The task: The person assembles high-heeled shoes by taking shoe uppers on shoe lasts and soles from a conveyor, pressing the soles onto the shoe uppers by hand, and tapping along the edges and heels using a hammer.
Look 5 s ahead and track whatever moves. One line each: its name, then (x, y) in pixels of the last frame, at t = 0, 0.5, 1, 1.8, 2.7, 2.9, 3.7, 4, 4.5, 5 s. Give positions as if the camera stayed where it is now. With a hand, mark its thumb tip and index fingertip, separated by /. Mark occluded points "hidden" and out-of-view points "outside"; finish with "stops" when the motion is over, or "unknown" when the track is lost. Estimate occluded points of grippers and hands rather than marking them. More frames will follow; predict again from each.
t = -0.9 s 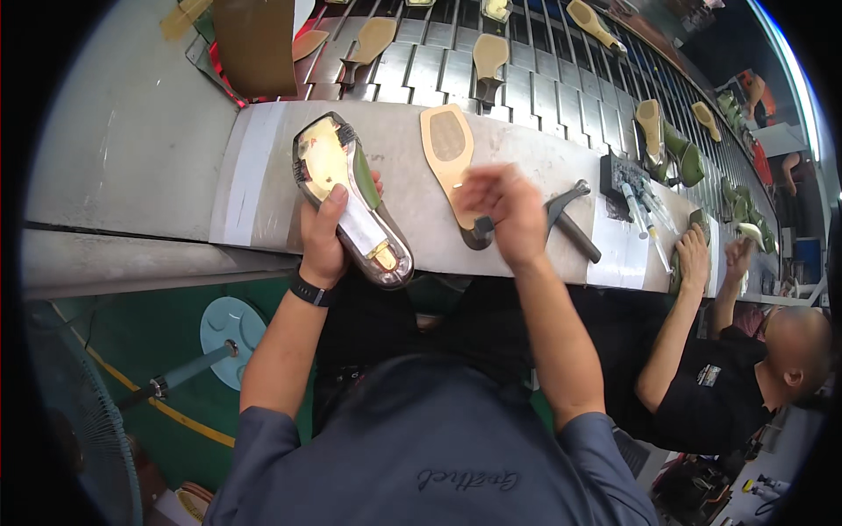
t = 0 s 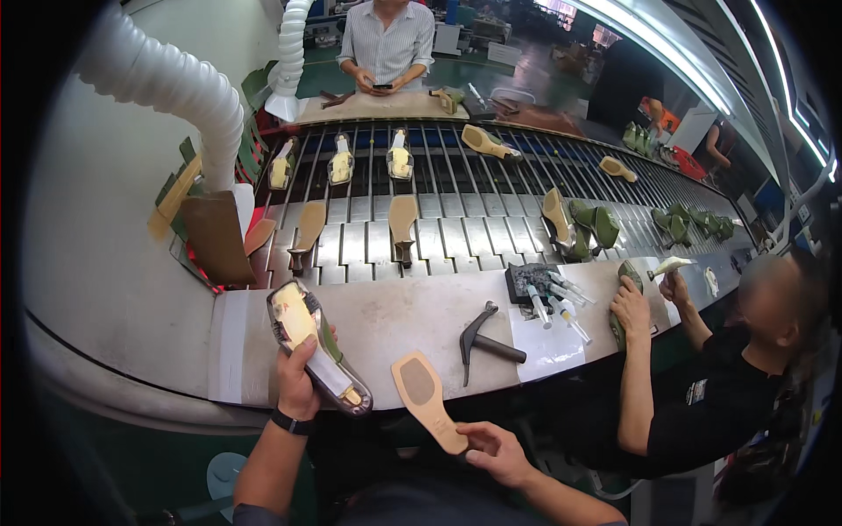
green shoe upper on a last: (317, 347) (345, 339) (344, 330) (341, 346) (351, 360) (351, 359) (309, 366) (305, 382) (314, 380) (337, 346)
tan high-heeled sole: (429, 401) (467, 394) (382, 383) (369, 388) (389, 348) (388, 340) (335, 413) (315, 419) (301, 416) (345, 386)
left hand: (306, 334)/(317, 317) (326, 299)/(326, 262) (315, 337)/(363, 302) (351, 362)/(371, 321) (333, 287)/(377, 271) (341, 292)/(373, 264) (302, 378)/(301, 369) (283, 370)/(273, 363) (277, 366)/(277, 358) (314, 392)/(305, 369)
right hand: (465, 446)/(460, 421) (454, 403)/(441, 405) (377, 388)/(358, 402) (374, 397)/(359, 410) (392, 334)/(375, 351) (394, 325)/(380, 339) (348, 417)/(362, 434) (323, 430)/(339, 437) (316, 418)/(340, 426) (352, 390)/(344, 383)

